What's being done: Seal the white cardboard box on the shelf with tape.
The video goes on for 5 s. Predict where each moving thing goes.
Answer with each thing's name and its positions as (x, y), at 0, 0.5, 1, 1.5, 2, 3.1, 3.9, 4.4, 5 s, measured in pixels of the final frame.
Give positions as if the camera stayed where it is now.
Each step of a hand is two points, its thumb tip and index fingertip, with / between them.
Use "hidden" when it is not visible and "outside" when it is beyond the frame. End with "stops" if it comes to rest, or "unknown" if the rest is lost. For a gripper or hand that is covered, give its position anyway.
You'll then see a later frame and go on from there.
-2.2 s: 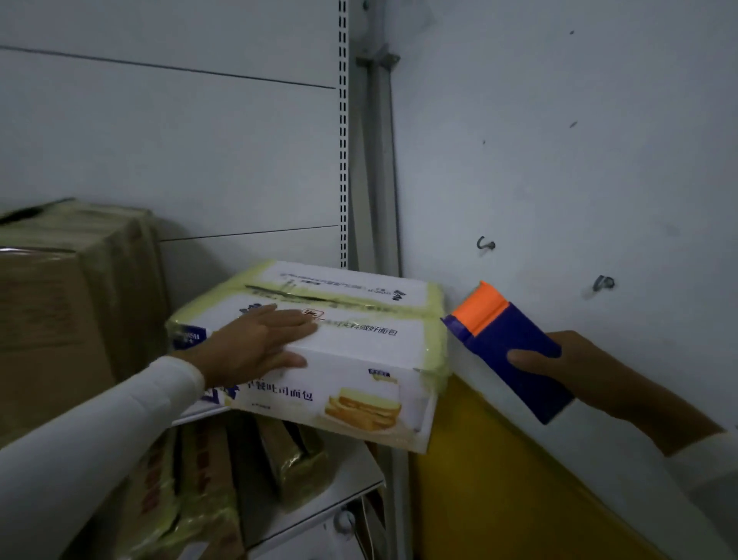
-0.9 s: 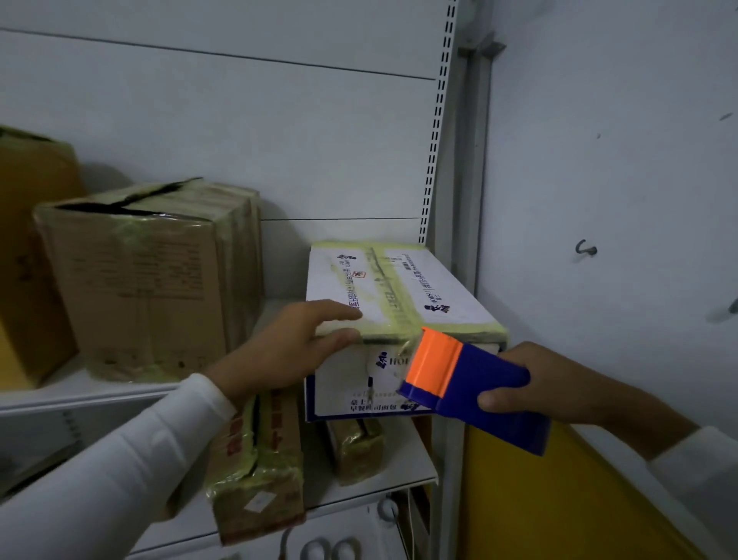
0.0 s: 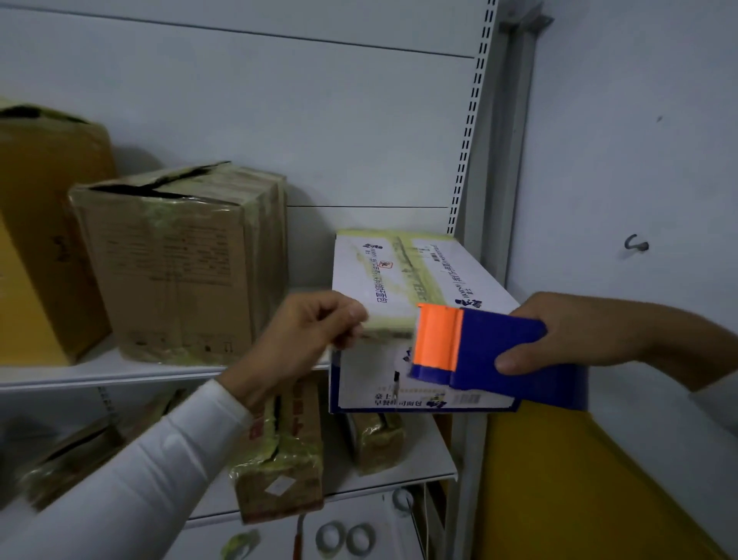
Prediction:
blue and orange tape dispenser: (496, 356) (510, 339) (507, 341) (505, 343) (553, 346) (589, 366) (646, 408) (588, 404) (587, 400)
white printed cardboard box: (413, 318) (413, 318) (413, 318) (420, 313) (416, 318) (412, 321) (413, 329) (400, 325) (388, 328)
left hand: (357, 309)/(364, 323) (310, 325)/(319, 338) (328, 320)/(326, 311) (388, 336)/(379, 297) (359, 337)/(370, 304) (461, 344)/(443, 322) (463, 353)/(423, 336) (520, 386)/(497, 348) (529, 355)/(495, 318)
right hand: (495, 362)/(494, 363) (488, 340)/(512, 353) (486, 335)/(512, 347) (482, 340)/(496, 346) (537, 348)/(568, 363) (574, 363)/(598, 379) (632, 409)/(673, 427) (561, 403)/(611, 397) (566, 386)/(588, 409)

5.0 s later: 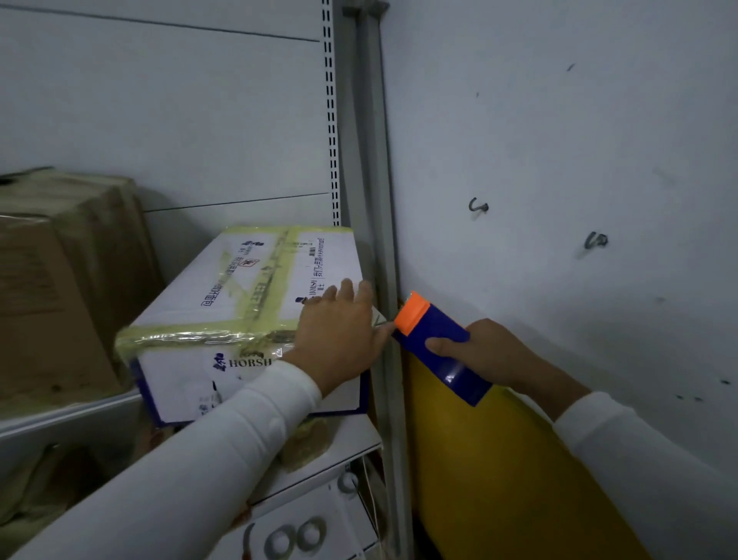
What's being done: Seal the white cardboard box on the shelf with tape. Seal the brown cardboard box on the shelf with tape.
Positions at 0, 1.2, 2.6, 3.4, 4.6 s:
blue and orange tape dispenser: (445, 348) (447, 308) outside (137, 243) outside
white printed cardboard box: (259, 321) (299, 303) (322, 331) stops
brown cardboard box: (63, 289) (63, 289) (25, 298) (63, 308) (81, 305)
left hand: (390, 319)/(361, 291) (355, 314)/(309, 291) outside outside outside
right hand: (427, 340)/(449, 355) (443, 299)/(442, 321) outside/(34, 301) (86, 266)/(189, 268) outside

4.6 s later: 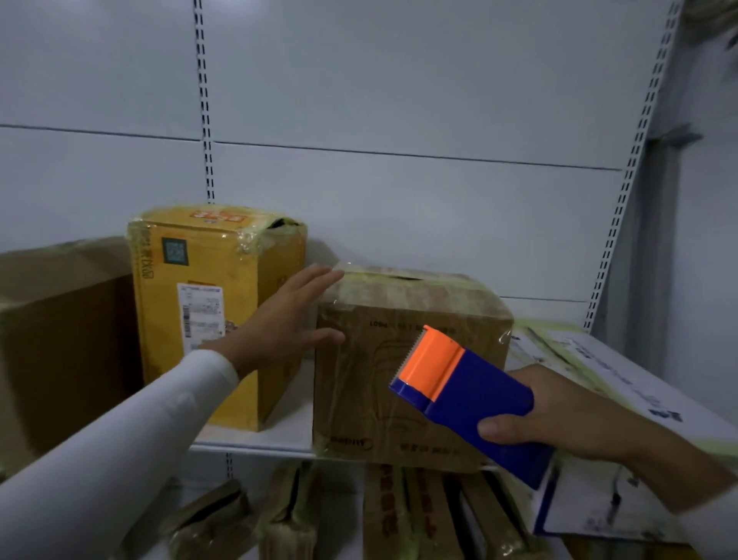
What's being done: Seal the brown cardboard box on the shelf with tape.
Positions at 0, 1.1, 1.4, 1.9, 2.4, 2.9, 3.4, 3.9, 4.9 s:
blue and orange tape dispenser: (475, 402) (389, 424) (497, 334) (529, 266) hidden hidden hidden (490, 258) (546, 295)
brown cardboard box: (409, 367) (416, 352) (416, 352) (416, 352) (416, 352) (416, 352) (416, 352) (409, 349) (401, 343)
left hand: (342, 332)/(344, 274) (273, 367)/(285, 376) (308, 291)/(313, 305) (329, 239)/(329, 254) unknown
right hand: (475, 424)/(484, 428) (390, 442)/(403, 432) (509, 353)/(503, 352) (540, 279)/(527, 287) unknown

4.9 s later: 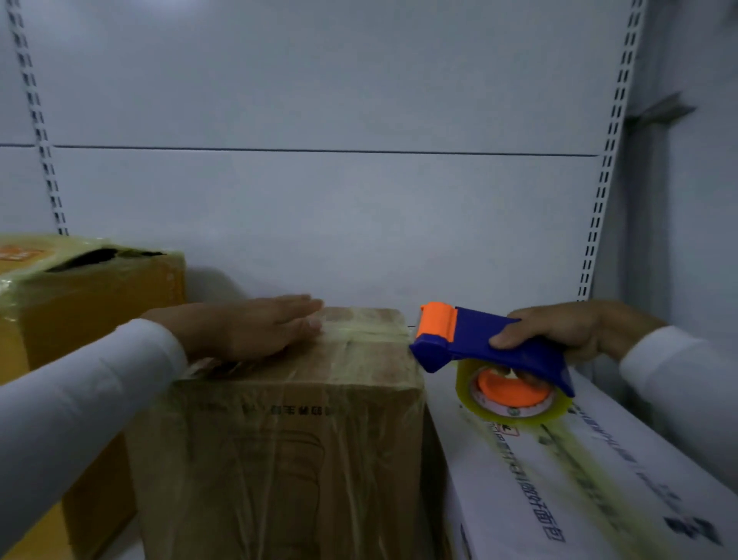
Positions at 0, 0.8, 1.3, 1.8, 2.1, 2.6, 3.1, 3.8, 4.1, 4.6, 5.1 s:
blue and orange tape dispenser: (494, 349) (501, 365) (523, 373) (518, 387) (507, 412) (498, 517) (399, 498) (356, 536) (323, 518) (433, 395) (459, 373)
brown cardboard box: (283, 433) (285, 428) (290, 436) (308, 453) (282, 471) (287, 478) (261, 501) stops
left hand: (340, 314)/(329, 299) (401, 329)/(411, 330) (441, 337)/(405, 334) (389, 376)/(394, 323) (322, 398)/(366, 348) (337, 391)/(358, 347) (279, 424)/(312, 372) (239, 446)/(251, 458) (224, 432)/(234, 450) (131, 362)/(135, 383) (189, 363)/(195, 369)
right hand: (507, 357)/(493, 368) (483, 374)/(499, 381) (503, 380)/(542, 389) (505, 395)/(529, 405) (513, 434)/(515, 429) outside/(526, 542) outside/(430, 502) outside outside/(351, 545) (439, 444)/(450, 419) (461, 415)/(473, 401)

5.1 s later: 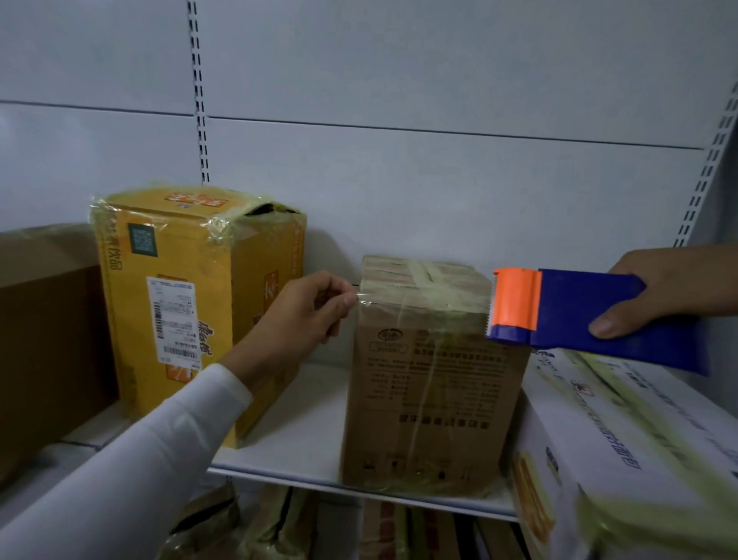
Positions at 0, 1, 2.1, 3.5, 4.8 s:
blue and orange tape dispenser: (588, 315) (561, 323) (626, 349) (601, 357) (601, 390)
brown cardboard box: (432, 375) (433, 363) (441, 367) (398, 365) (448, 390)
left hand: (353, 294)/(355, 299) (435, 318)/(433, 277) (522, 330)/(499, 302) (369, 300)/(369, 283) (405, 340)/(416, 293)
right hand: (600, 338)/(589, 342) (563, 337)/(560, 342) (616, 361)/(622, 364) (602, 370)/(609, 375) (609, 412)/(609, 408)

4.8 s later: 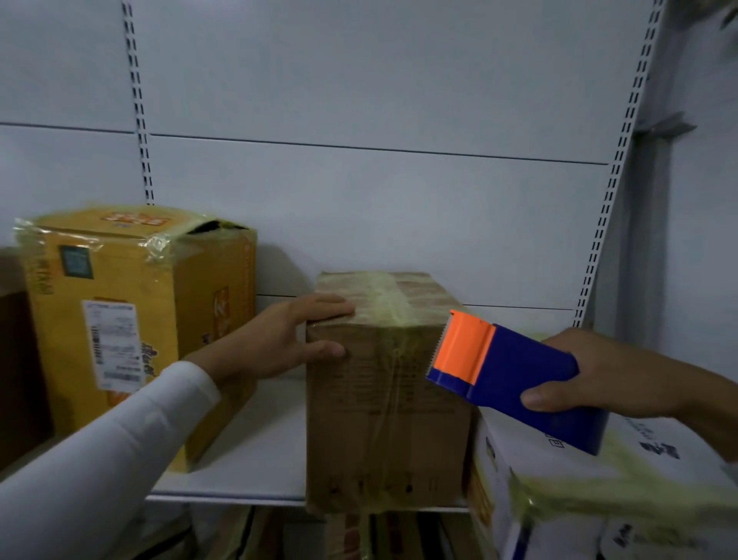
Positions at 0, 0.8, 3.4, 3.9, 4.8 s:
blue and orange tape dispenser: (517, 379) (463, 393) hidden (550, 353) (520, 346)
brown cardboard box: (389, 390) (384, 391) hidden (387, 379) (377, 374)
left hand: (346, 347)/(359, 302) (367, 362)/(379, 365) unknown
right hand: (519, 397)/(528, 394) (467, 410)/(478, 404) unknown

